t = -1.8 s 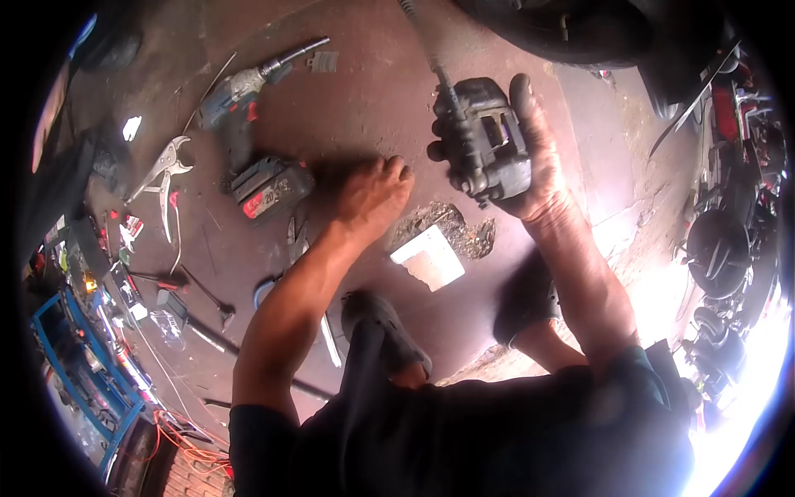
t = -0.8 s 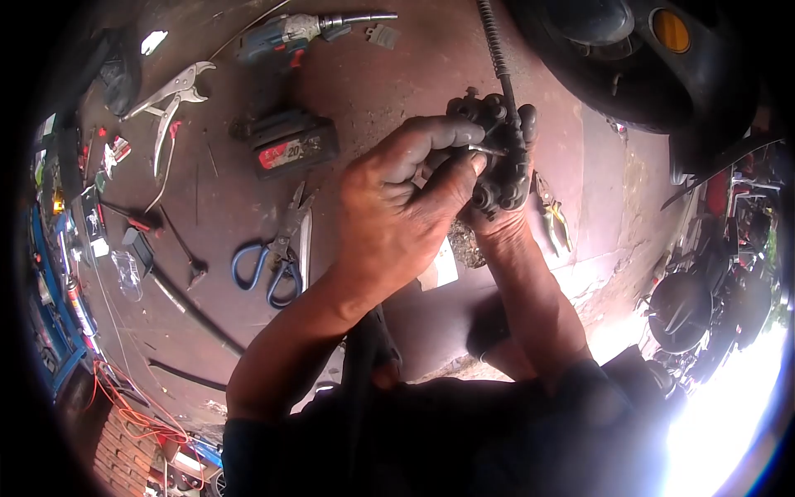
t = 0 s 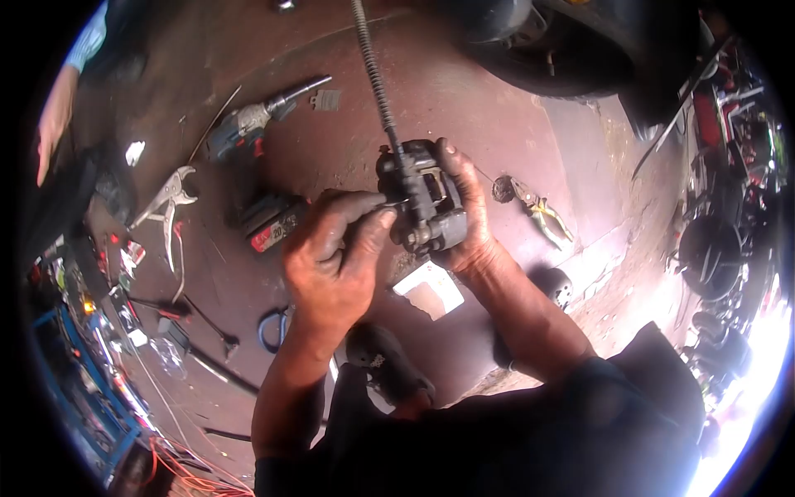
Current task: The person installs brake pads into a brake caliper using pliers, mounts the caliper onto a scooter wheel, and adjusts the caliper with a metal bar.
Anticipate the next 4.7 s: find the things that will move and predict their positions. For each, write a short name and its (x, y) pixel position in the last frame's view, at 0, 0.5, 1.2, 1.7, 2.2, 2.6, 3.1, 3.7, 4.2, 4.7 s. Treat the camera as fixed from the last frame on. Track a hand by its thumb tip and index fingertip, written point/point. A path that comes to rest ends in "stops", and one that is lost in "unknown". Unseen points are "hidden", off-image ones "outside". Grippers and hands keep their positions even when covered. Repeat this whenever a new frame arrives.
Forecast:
black brake caliper with hose: (422, 196) (421, 199) (416, 199) (388, 205) (399, 199) stops
left hand: (384, 213)/(378, 204) (378, 211)/(376, 211) (369, 192)/(373, 214) (325, 198)/(342, 197) (350, 187)/(356, 206) (347, 194)/(352, 203) (329, 189)/(344, 187) (341, 185)/(353, 190) (351, 184)/(355, 213) (350, 187)/(356, 210)
right hand: (453, 138)/(394, 153) (451, 141)/(393, 160) (452, 174)/(401, 167) (421, 194)/(386, 174) (437, 156)/(386, 167) (417, 164)/(383, 167) (420, 164)/(383, 171) (434, 182)/(383, 170) (426, 196)/(388, 177) (421, 189)/(386, 177)

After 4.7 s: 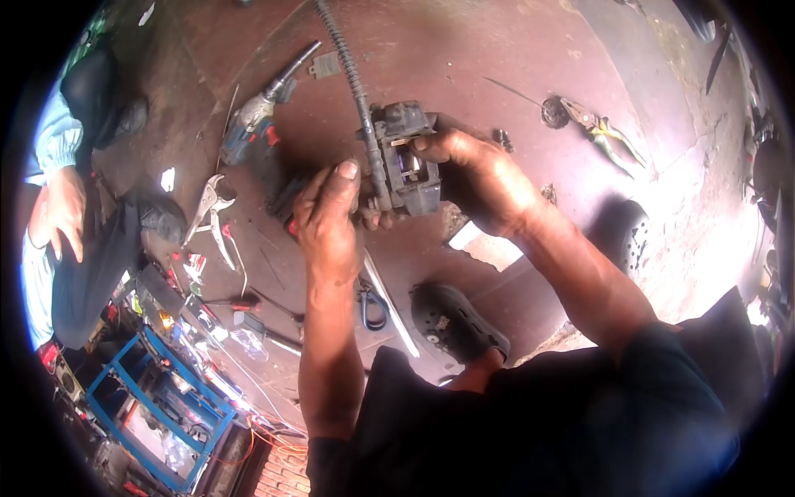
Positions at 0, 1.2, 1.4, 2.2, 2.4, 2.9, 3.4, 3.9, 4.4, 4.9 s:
black brake caliper with hose: (401, 162) (411, 157) (423, 149) (465, 131) (442, 141) (428, 149) (423, 154) (416, 152) stops
left hand: (343, 161)/(363, 182) (353, 164)/(364, 199) (347, 192)/(356, 188) (381, 178)/(372, 156) (385, 173)/(379, 152) (386, 165)/(386, 162) (374, 165)/(378, 166) (370, 157)/(374, 170) (366, 151)/(371, 172) (373, 144)/(390, 168)
right hand: (425, 142)/(391, 133) (430, 131)/(392, 129) (453, 115)/(399, 116) (482, 94)/(423, 100) (469, 96)/(411, 113) (452, 121)/(398, 128) (448, 129)/(402, 132) (440, 154)/(406, 125) (432, 157)/(403, 127) (434, 160)/(404, 126)

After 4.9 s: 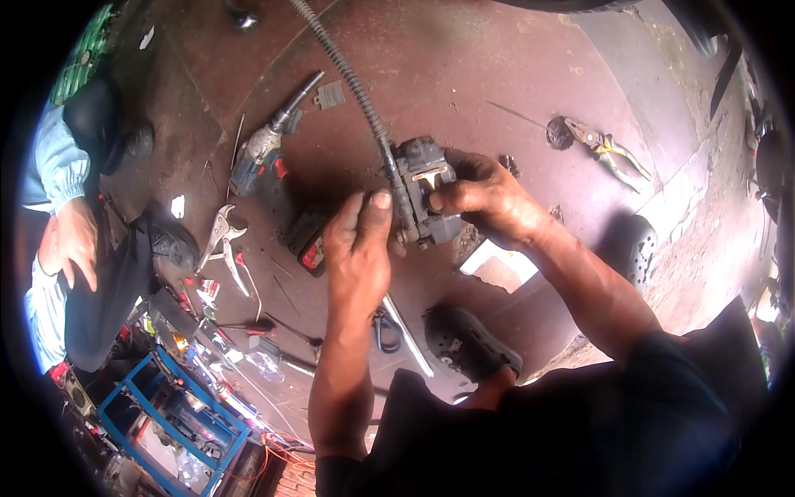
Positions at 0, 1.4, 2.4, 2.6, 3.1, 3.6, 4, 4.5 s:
black brake caliper with hose: (422, 193) (422, 200) (422, 196) (409, 197) (379, 208) (371, 231) (365, 235) (356, 233)
left hand: (384, 188)/(401, 208) (388, 219)/(385, 220) (382, 234)/(370, 209) (411, 258)/(375, 213) (392, 253)/(352, 206) (377, 270)/(337, 227) (362, 270)/(341, 230) (348, 264)/(326, 233)
right hand: (443, 200)/(413, 162) (464, 195)/(411, 165) (463, 209)/(416, 164) (438, 222)/(408, 165) (428, 154)/(387, 165) (341, 178)/(335, 195) (331, 199)/(333, 200) (319, 192)/(321, 201)

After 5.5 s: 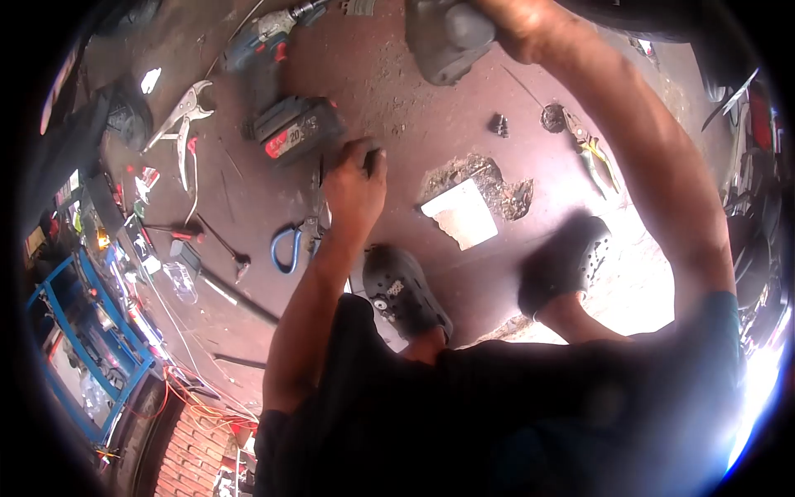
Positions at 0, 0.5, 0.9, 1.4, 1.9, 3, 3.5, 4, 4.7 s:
black brake caliper with hose: (447, 37) (454, 64) (433, 69) (439, 60) (406, 67) (422, 73) (429, 80) (457, 83) (467, 45)
left hand: (380, 153)/(375, 145) (384, 150)/(377, 144) (401, 143)/(392, 135) (406, 137)/(390, 128) (305, 167)/(309, 152) (388, 62)/(384, 33) (392, 76)/(393, 49) (418, 75)/(429, 53) (398, 69)/(399, 29)
right hand: outside/(398, 4) (394, 8)/(400, 30) (376, 21)/(384, 34) outside/(385, 23) outside/(346, 27) outside/(323, 6) outside/(363, 21) outside/(389, 7) outside

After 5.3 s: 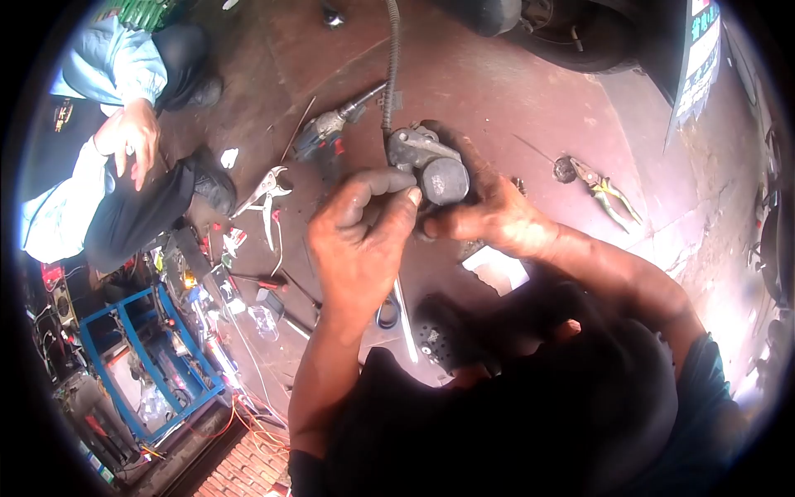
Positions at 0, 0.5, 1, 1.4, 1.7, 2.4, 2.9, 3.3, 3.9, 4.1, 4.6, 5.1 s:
black brake caliper with hose: (429, 174) (444, 165) (446, 164) (448, 160) (451, 140) (454, 159) (443, 166) (444, 162) (442, 161) (442, 161) (436, 163) (434, 161)
left hand: (410, 193)/(405, 181) (421, 181)/(424, 174) (422, 181)/(427, 173) (422, 176)/(425, 167) (426, 149)/(427, 142) (410, 165)/(412, 165) (420, 174)/(422, 169) (420, 177)/(422, 166) (418, 174)/(421, 165) (414, 177)/(419, 164) (419, 182)/(420, 169) (402, 197)/(415, 177)
right hand: (433, 217)/(433, 131) (441, 204)/(443, 131) (438, 201)/(445, 128) (442, 189)/(452, 139) (443, 170)/(443, 131) (453, 190)/(465, 132) (439, 209)/(457, 136) (439, 205)/(455, 135) (436, 202)/(457, 131) (437, 204)/(457, 134) (440, 205)/(451, 138) (433, 187)/(446, 143)

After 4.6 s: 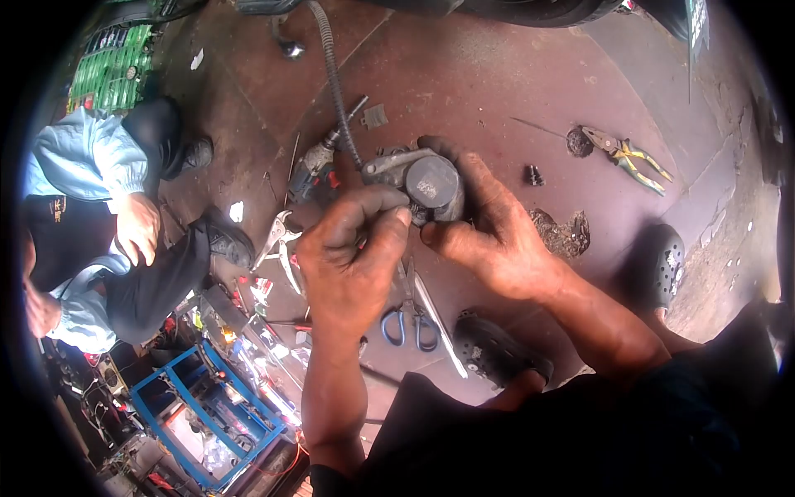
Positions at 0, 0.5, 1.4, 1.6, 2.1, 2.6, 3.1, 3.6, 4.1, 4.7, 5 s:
left hand: (402, 214)/(399, 198) (389, 234)/(396, 209) (394, 222)/(401, 205) (396, 216)/(400, 210) (387, 208)/(387, 198) (389, 213)/(389, 198) (390, 231)/(392, 200) (391, 222)/(395, 197) (396, 217)/(399, 193) (374, 225)/(366, 208) (443, 324)/(437, 312)
right hand: (434, 233)/(431, 147) (419, 216)/(427, 154) (422, 221)/(427, 154) (416, 222)/(422, 153) (420, 235)/(429, 157) (420, 236)/(427, 153) (421, 237)/(424, 152) (425, 222)/(423, 154) (428, 213)/(423, 147) (429, 218)/(420, 146) (442, 216)/(432, 143)

